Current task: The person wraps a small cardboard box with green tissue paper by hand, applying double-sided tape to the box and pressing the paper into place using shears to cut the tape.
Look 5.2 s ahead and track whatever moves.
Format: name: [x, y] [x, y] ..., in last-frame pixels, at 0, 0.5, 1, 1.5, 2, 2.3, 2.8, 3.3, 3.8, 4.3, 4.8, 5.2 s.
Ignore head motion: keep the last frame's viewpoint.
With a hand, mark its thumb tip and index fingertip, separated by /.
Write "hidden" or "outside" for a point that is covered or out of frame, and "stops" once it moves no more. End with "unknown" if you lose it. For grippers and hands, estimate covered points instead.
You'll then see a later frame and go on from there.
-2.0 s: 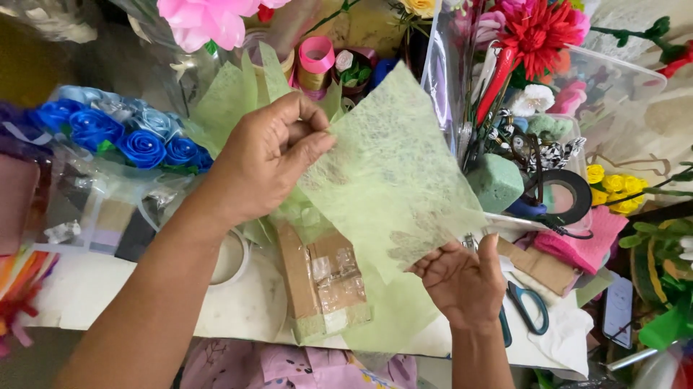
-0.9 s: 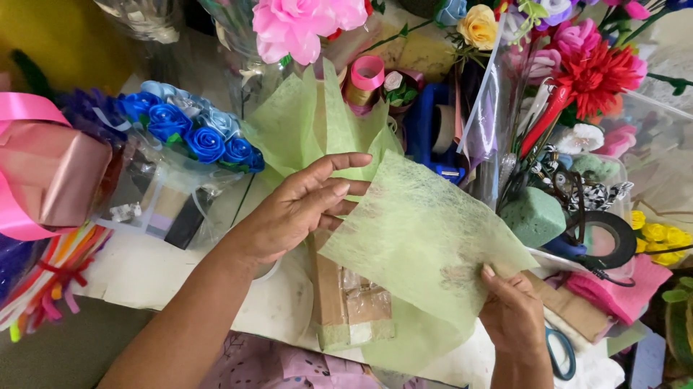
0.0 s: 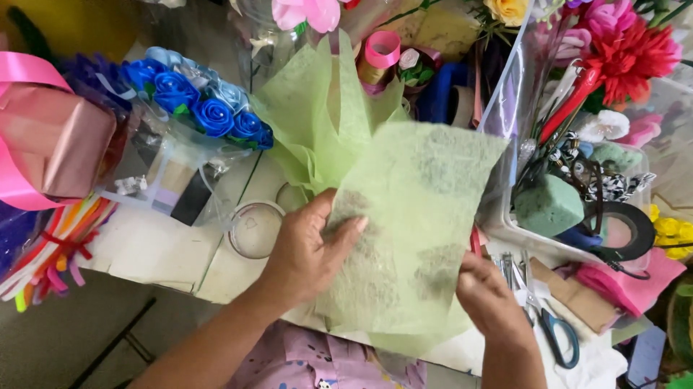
light green tissue paper sheet: [409, 227] [390, 225] [380, 242] [380, 235] [379, 239] [379, 240] [379, 241] [378, 240] [377, 240] [376, 241] stops
left hand: [365, 221]/[363, 214] [346, 268]/[357, 212] [340, 308]/[349, 250] [338, 307]/[349, 259] [335, 314]/[346, 265] stops
right hand: [456, 269]/[427, 260] [426, 270]/[418, 268] [412, 285]/[427, 307] [416, 292]/[432, 303] [414, 294]/[416, 301] [413, 293]/[418, 303] [413, 292]/[417, 299] [413, 292]/[418, 300] stops

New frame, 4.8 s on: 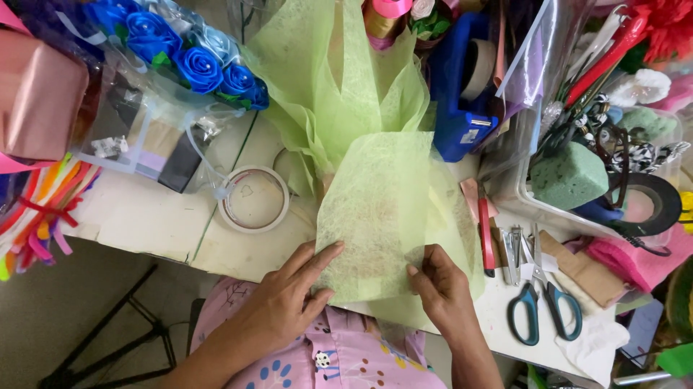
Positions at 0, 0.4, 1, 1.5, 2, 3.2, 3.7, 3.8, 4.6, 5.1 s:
light green tissue paper sheet: [375, 217] [373, 218] [371, 217] [366, 218] [362, 220] [360, 229] [366, 231] [367, 231] [367, 241] [367, 246]
left hand: [332, 291]/[342, 242] [331, 290]/[341, 241] [330, 291]/[340, 240] [331, 291]/[339, 241] [343, 289]/[335, 238] [400, 263]/[377, 187] [404, 260]/[380, 186] [392, 247]/[381, 190] [344, 181]/[321, 160] [338, 184]/[333, 167]
right hand: [411, 267]/[421, 278] [410, 267]/[422, 278] [411, 267]/[417, 264] [389, 282]/[396, 246] [330, 309]/[349, 240] [328, 311]/[348, 244] [331, 311]/[353, 246] [347, 309]/[357, 247] [410, 174]/[411, 173] [407, 173]/[410, 186]

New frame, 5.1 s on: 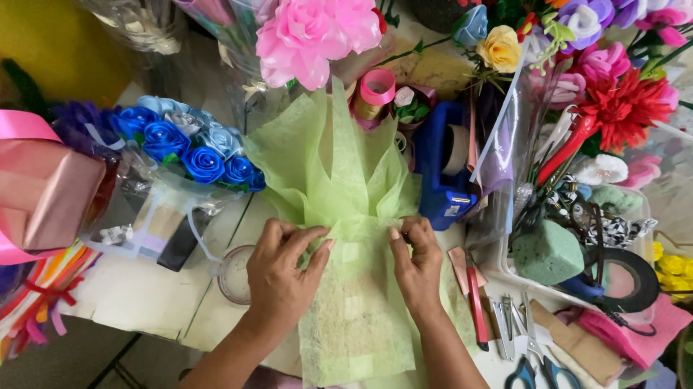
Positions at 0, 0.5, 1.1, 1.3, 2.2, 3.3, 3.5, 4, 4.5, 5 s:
left hand: [329, 244]/[324, 228] [325, 250]/[326, 244] [322, 237]/[325, 235] [320, 238]/[324, 234] [322, 235]/[323, 227] [330, 259]/[347, 238] [329, 262]/[341, 239] [331, 249]/[309, 219] [323, 224]/[330, 194] [323, 220]/[337, 203]
right hand: [393, 231]/[397, 243] [385, 236]/[388, 243] [385, 233]/[380, 226] [384, 234]/[377, 232] [383, 229]/[382, 218] [355, 258]/[367, 222] [355, 256]/[361, 220] [353, 257]/[358, 220] [351, 259]/[355, 221] [352, 259]/[352, 221]

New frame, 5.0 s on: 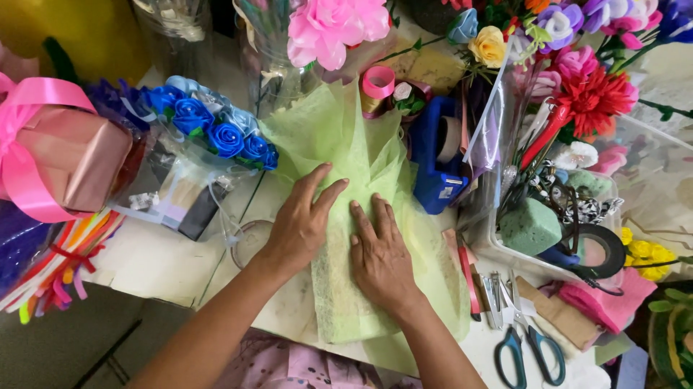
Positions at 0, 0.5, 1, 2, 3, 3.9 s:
left hand: [331, 198]/[345, 180] [380, 257]/[385, 210] [382, 256]/[383, 210] [386, 269]/[380, 210] [386, 269]/[383, 210] [388, 269]/[390, 210]
right hand: [356, 236]/[356, 202] [358, 247]/[360, 204] [356, 237]/[358, 201] [408, 253]/[406, 229] [398, 209]/[396, 218] [395, 210]/[401, 217]

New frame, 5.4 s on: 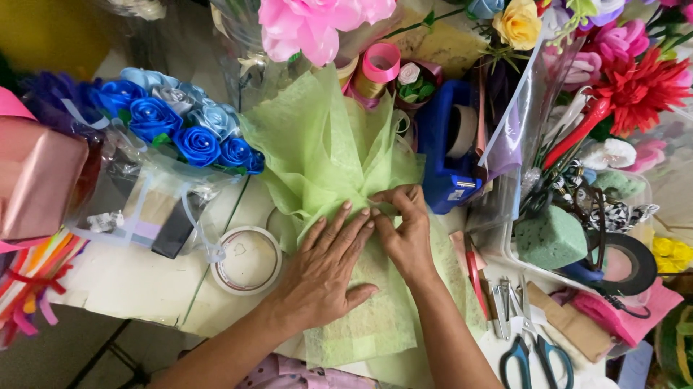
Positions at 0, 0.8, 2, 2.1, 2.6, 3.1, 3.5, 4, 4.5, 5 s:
light green tissue paper sheet: [355, 283] [356, 284] [349, 287] [348, 287] [345, 288] [341, 287] [340, 288] [341, 289] stops
left hand: [380, 287]/[371, 221] [379, 288]/[371, 223] [314, 230]/[308, 209] [313, 225]/[300, 199] [310, 206]/[309, 180] [304, 213]/[316, 181] [322, 215]/[336, 176] [312, 207]/[336, 188] [353, 254]/[351, 221] [360, 254]/[355, 217]
right hand: [376, 210]/[372, 201] [380, 207]/[384, 192] [328, 257]/[344, 209] [328, 255]/[343, 209] [323, 255]/[338, 211] [319, 257]/[336, 212] [320, 257]/[335, 212] [318, 259]/[336, 212] [333, 256]/[340, 214] [356, 249]/[355, 213]

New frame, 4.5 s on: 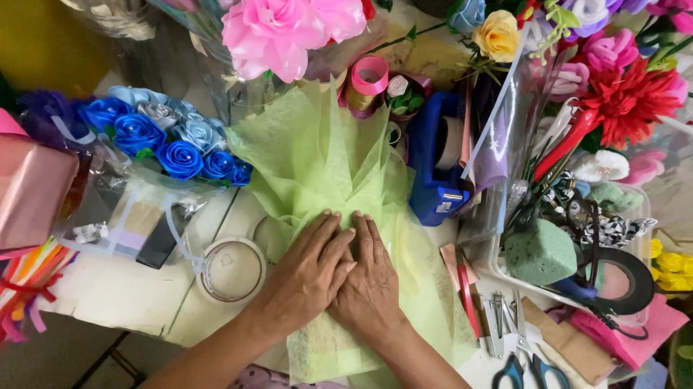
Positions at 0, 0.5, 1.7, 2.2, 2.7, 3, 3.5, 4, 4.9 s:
light green tissue paper sheet: [337, 297] [341, 298] [348, 296] [352, 276] stops
white double-sided tape roll: [232, 271] [232, 271] [232, 271] [232, 271] [242, 261] [263, 300] [426, 361] outside [421, 366]
left hand: [351, 262]/[349, 229] [357, 262]/[353, 225] [365, 277]/[355, 230] [334, 276]/[332, 251] [267, 288]/[270, 266] [292, 332]/[283, 296] [407, 376]/[413, 300] outside/[448, 339] [408, 369]/[433, 311]
right hand: [332, 263]/[339, 222] [354, 256]/[353, 221] [417, 269]/[405, 246] [410, 268]/[400, 245] [423, 280]/[413, 255] [400, 304]/[383, 271] [449, 339]/[442, 345] [467, 366]/[449, 350] [549, 338]/[552, 309]

